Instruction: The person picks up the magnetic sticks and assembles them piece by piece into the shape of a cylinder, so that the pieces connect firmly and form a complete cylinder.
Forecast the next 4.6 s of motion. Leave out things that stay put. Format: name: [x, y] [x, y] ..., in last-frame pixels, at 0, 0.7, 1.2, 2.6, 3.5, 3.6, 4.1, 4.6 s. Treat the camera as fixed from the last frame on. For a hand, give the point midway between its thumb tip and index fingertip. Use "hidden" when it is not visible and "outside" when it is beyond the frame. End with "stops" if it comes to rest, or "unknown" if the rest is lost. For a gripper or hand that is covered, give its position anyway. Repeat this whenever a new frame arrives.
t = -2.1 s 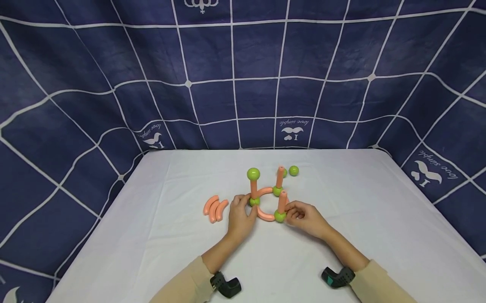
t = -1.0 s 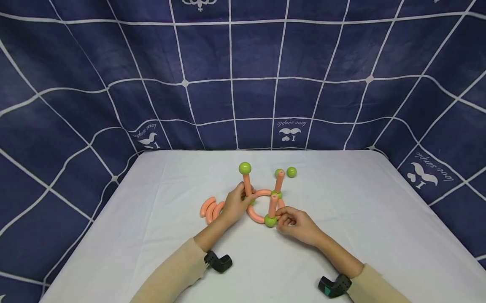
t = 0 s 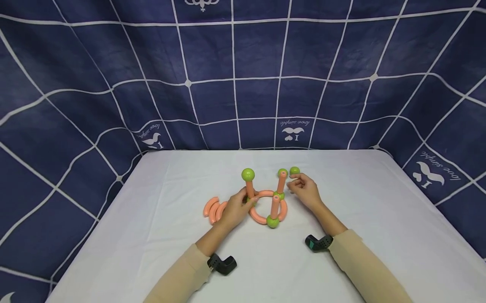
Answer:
green magnetic ball: [283, 173] [283, 172] [289, 176] [293, 188] [280, 194] stops
right hand: [288, 182] [283, 174] [285, 179] [291, 191] [276, 198] [276, 197] [274, 214] [272, 226]

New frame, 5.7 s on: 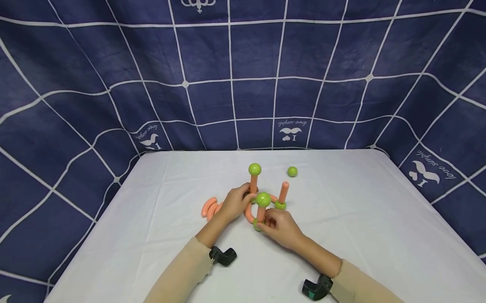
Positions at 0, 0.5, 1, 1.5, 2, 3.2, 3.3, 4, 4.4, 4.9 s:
curved pink magnetic stick: [218, 209] [218, 209] [218, 209] [218, 209] hidden [225, 211] [226, 212] [227, 206] [234, 196] [244, 182]
left hand: [255, 194] [257, 194] [256, 193] [256, 193] [248, 191] [224, 212] [224, 214] [227, 207] [236, 195] [245, 180]

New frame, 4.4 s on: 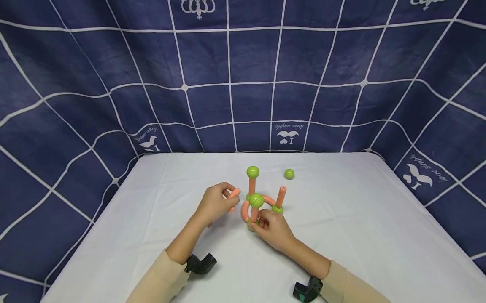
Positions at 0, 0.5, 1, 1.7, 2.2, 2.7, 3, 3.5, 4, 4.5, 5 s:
green magnetic ball: [256, 200] [256, 200] [256, 200] [256, 200] [256, 200] [256, 200] [256, 200] [253, 200] [247, 191] [242, 185] [242, 183]
curved pink magnetic stick: [232, 197] [241, 183] [243, 183] [244, 182] [245, 185] [245, 185] [245, 185] [245, 184] [245, 175] [247, 169] [247, 168]
left hand: [234, 196] [242, 181] [244, 181] [245, 181] [240, 198] [248, 218] [255, 225] [256, 226] [249, 216] [243, 210] [242, 209]
right hand: [251, 228] [251, 229] [251, 228] [250, 228] [251, 227] [255, 226] [273, 221] [274, 210] [274, 210] [273, 213] [277, 211]

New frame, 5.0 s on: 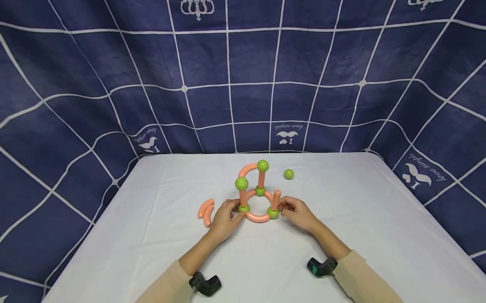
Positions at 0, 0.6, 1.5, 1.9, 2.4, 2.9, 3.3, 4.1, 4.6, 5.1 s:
green magnetic ball: [289, 174] [289, 174] [289, 173] [290, 174] [295, 173] [294, 175] [292, 176] [281, 187] stops
right hand: [277, 211] [296, 182] [288, 175] [289, 176] [293, 175] [292, 178] [289, 179] [277, 191] [275, 206] [273, 215]

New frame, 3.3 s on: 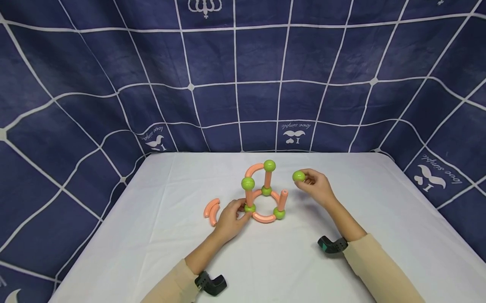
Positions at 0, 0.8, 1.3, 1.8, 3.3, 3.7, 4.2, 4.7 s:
green magnetic ball: [248, 183] [248, 183] [248, 183] [248, 183] [251, 167] [254, 167] stops
green magnetic ball: [299, 177] [288, 188] [288, 188] [288, 188] [269, 194] [265, 194] stops
curved pink magnetic stick: [253, 168] [253, 168] [253, 168] [253, 168] [268, 163] [271, 164] stops
left hand: [248, 210] [248, 209] [248, 210] [248, 209] [254, 196] [256, 194] [256, 187] [256, 188]
right hand: [296, 180] [284, 192] [282, 207] [279, 216] [264, 222] [262, 222] [258, 218] [261, 223]

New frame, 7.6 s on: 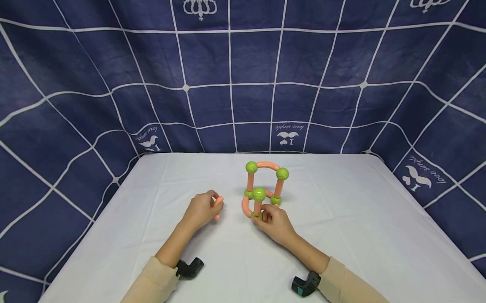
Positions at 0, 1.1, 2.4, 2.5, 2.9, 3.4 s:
curved pink magnetic stick: [217, 207] [242, 179] [247, 180] stops
left hand: [217, 204] [243, 174] [247, 175] [247, 174] [238, 188] [257, 219]
right hand: [252, 220] [253, 220] [252, 220] [252, 220] [257, 219] [276, 198]

